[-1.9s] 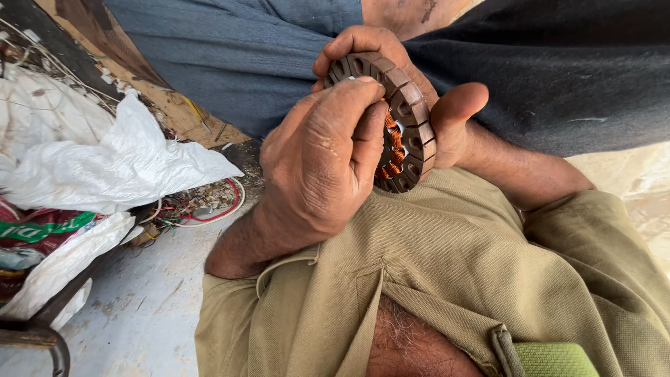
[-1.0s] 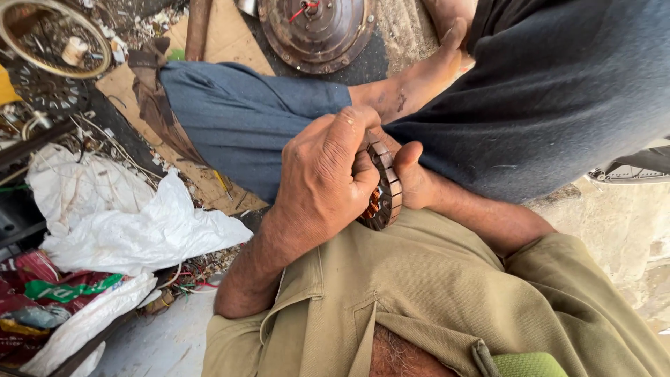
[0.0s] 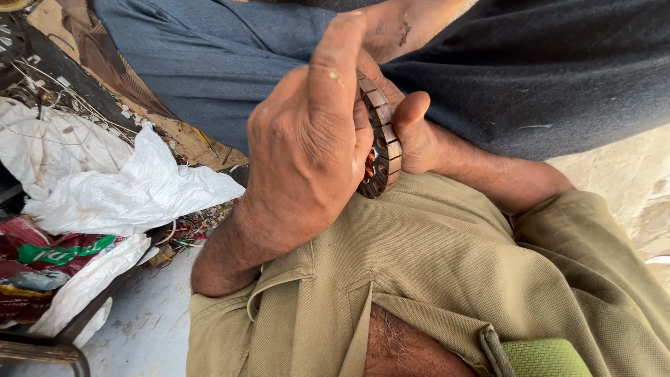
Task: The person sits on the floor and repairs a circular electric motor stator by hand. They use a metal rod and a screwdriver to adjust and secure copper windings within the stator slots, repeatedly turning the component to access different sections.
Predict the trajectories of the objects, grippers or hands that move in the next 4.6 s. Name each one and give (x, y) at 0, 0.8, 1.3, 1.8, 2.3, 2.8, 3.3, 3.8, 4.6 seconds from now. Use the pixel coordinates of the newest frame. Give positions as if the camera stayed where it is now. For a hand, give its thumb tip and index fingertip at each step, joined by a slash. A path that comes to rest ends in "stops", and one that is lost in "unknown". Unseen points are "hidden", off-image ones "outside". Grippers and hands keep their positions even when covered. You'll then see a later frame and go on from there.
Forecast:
round motor stator with copper windings: (377, 136) (360, 133) (372, 106) (399, 73) (388, 63) (377, 69) (371, 91) (379, 99) (379, 96)
long thin metal rod: hidden hidden hidden hidden hidden hidden (272, 154) (344, 153) (346, 142)
left hand: (396, 88)/(359, 4) (326, 100)/(300, 49) (157, 79)/(131, 61) unknown
right hand: (439, 91)/(327, 78) (435, 91)/(326, 71) (469, 33)/(351, 46) outside/(376, 5) outside/(376, 3) outside (467, 9)/(350, 34) (447, 15)/(315, 31) (469, 57)/(339, 40)

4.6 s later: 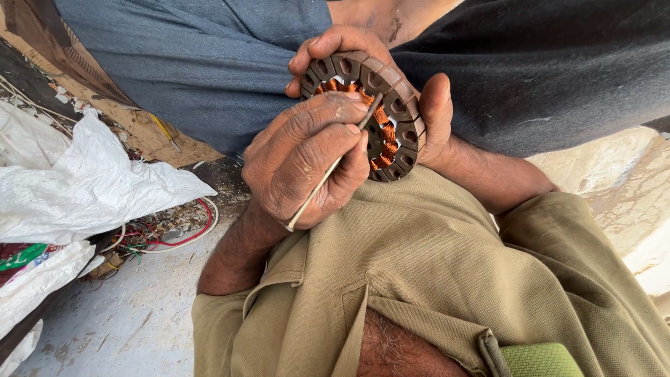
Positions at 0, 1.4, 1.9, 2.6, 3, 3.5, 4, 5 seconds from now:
round motor stator with copper windings: (364, 113) (365, 112) (370, 114) (366, 112) (371, 118) (367, 118) (356, 113) (379, 159)
long thin metal rod: (334, 163) (325, 163) (341, 153) (314, 104) (337, 102) (317, 100) (263, 100) hidden
left hand: (370, 136)/(353, 128) (359, 134)/(345, 124) (368, 124)/(359, 122) (364, 108)/(347, 107) (362, 100)/(359, 105) (346, 90)/(341, 105) (312, 96)/(291, 90) (143, 146)/(147, 155)
right hand: (455, 80)/(322, 53) (449, 74)/(320, 50) (450, 76)/(320, 49) (448, 110)/(324, 37) (433, 123)/(326, 38) (430, 117)/(315, 42) (454, 81)/(321, 44) (459, 53)/(304, 91)

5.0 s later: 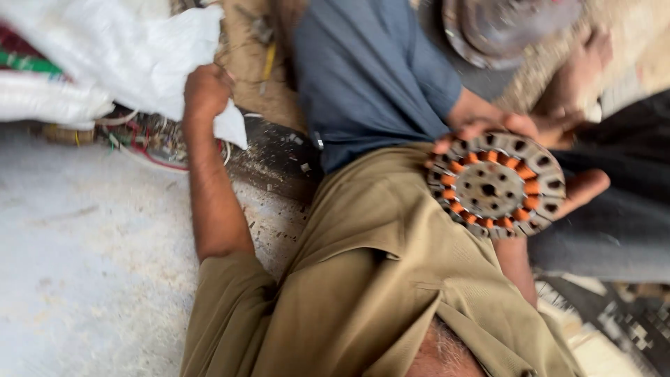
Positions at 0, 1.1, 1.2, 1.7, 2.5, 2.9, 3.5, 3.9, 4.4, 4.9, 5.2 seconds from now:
round motor stator with copper windings: (494, 185) (455, 183) (458, 174) (461, 182) (486, 142) (498, 156) (474, 153) (468, 154) stops
green insulated wire piece: hidden hidden hidden hidden (340, 70) (513, 123) (518, 127) (518, 127) (516, 137) (515, 121) (516, 120)
left hand: (233, 65)/(226, 75) (273, 93)/(234, 91) (255, 90)/(228, 84) unknown
right hand: (599, 148)/(485, 109) (556, 122)/(417, 145) (570, 144)/(434, 142) (564, 159)/(446, 122) (605, 117)/(468, 81) (610, 128)/(473, 91) (557, 136)/(488, 120) (549, 134)/(486, 123) (543, 132)/(490, 127) (542, 131)/(501, 131) (539, 132)/(503, 134)

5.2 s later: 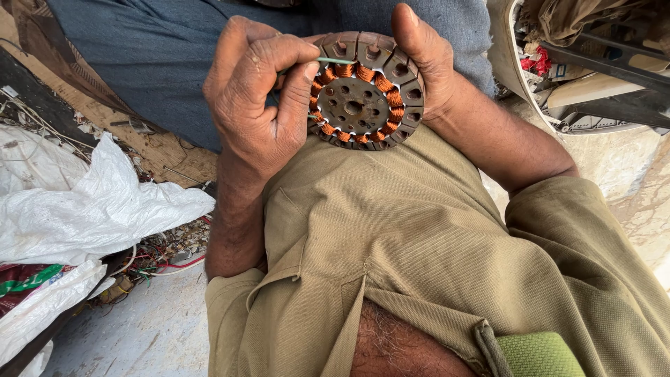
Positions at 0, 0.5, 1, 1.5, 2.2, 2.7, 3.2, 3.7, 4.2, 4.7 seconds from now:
round motor stator with copper windings: (360, 93) (362, 93) (362, 94) (362, 94) (361, 94) (362, 92) (361, 98) (361, 103) (359, 108) (345, 102)
green insulated wire piece: (327, 60) (323, 55) (331, 61) (324, 61) (331, 59) (315, 49) (315, 53) (321, 51) (320, 47) (290, 40)
left hand: (315, 57)/(310, 51) (311, 57)/(306, 53) (316, 55)/(313, 52) (311, 56)/(307, 53) (319, 53)/(316, 49) (293, 56)/(296, 48) (347, 79)/(334, 58) (344, 65)/(330, 76) (331, 79)/(319, 81) (306, 93)/(298, 76)
right hand: (415, 17)/(380, 49) (413, 16)/(370, 51) (409, 15)/(373, 55) (415, 14)/(372, 51) (408, 17)/(366, 44) (416, 11)/(366, 36) (434, 29)/(311, 36) (414, 66)/(306, 28) (406, 69)/(301, 36) (412, 52)/(299, 41)

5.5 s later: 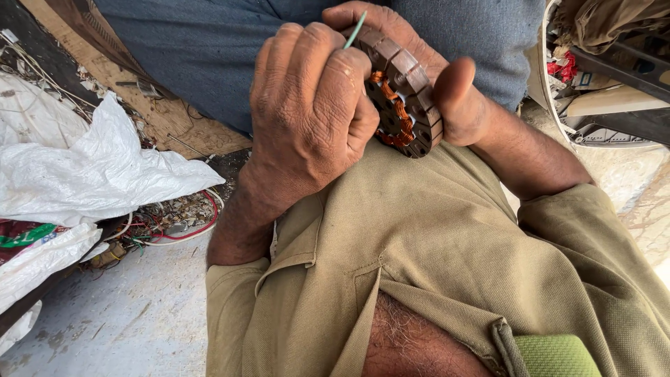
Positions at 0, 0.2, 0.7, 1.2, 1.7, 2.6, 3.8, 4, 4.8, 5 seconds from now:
round motor stator with copper windings: (394, 94) (390, 100) (402, 108) (404, 129) (462, 127) (444, 82) (456, 72) (465, 73) (428, 112) (427, 111)
green insulated wire piece: (354, 34) (338, 40) (350, 74) (351, 83) (403, 89) (425, 91) (380, 14) (397, 18) (374, 110) (376, 113)
left hand: (350, 72)/(357, 59) (335, 75)/(341, 67) (360, 109)/(353, 100) (392, 145)/(373, 99) (423, 133)/(420, 105) (417, 108)/(432, 95) (405, 87)/(412, 39) (400, 58)/(421, 35) (383, 122)/(392, 116) (381, 126)/(391, 119)
right hand: (473, 81)/(340, 21) (442, 113)/(345, 26) (473, 123)/(345, 54) (459, 165)/(353, 70) (461, 144)/(452, 88) (447, 115)/(456, 68) (477, 105)/(483, 57) (478, 106)/(487, 57) (461, 174)/(448, 134) (452, 154)/(443, 129)

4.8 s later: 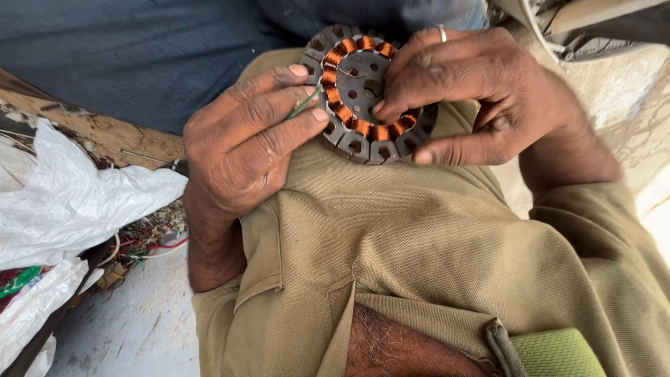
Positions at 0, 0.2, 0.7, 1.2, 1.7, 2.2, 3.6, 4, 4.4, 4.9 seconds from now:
round motor stator with copper windings: (366, 94) (366, 93) (367, 94) (369, 92) (366, 92) (366, 90) (368, 87) (363, 88) (371, 94) (383, 102)
green insulated wire piece: (303, 105) (306, 108) (307, 110) (310, 107) (307, 103) (304, 99) (312, 93) (312, 100) (314, 107) (380, 81)
left hand: (318, 115)/(323, 110) (316, 120)/(323, 113) (320, 118)/(327, 116) (321, 117)/(328, 114) (327, 115)/(331, 109) (319, 117)/(322, 110) (321, 115)/(329, 107) (316, 116)/(327, 109) (331, 137)/(342, 124) (372, 129)/(356, 127)
right hand: (421, 158)/(394, 117) (406, 137)/(388, 112) (396, 120)/(391, 111) (399, 125)/(391, 114) (402, 117)/(393, 107) (403, 126)/(392, 103) (396, 134)/(393, 113) (384, 129)/(388, 112) (395, 145)/(393, 121) (399, 139)/(393, 126)

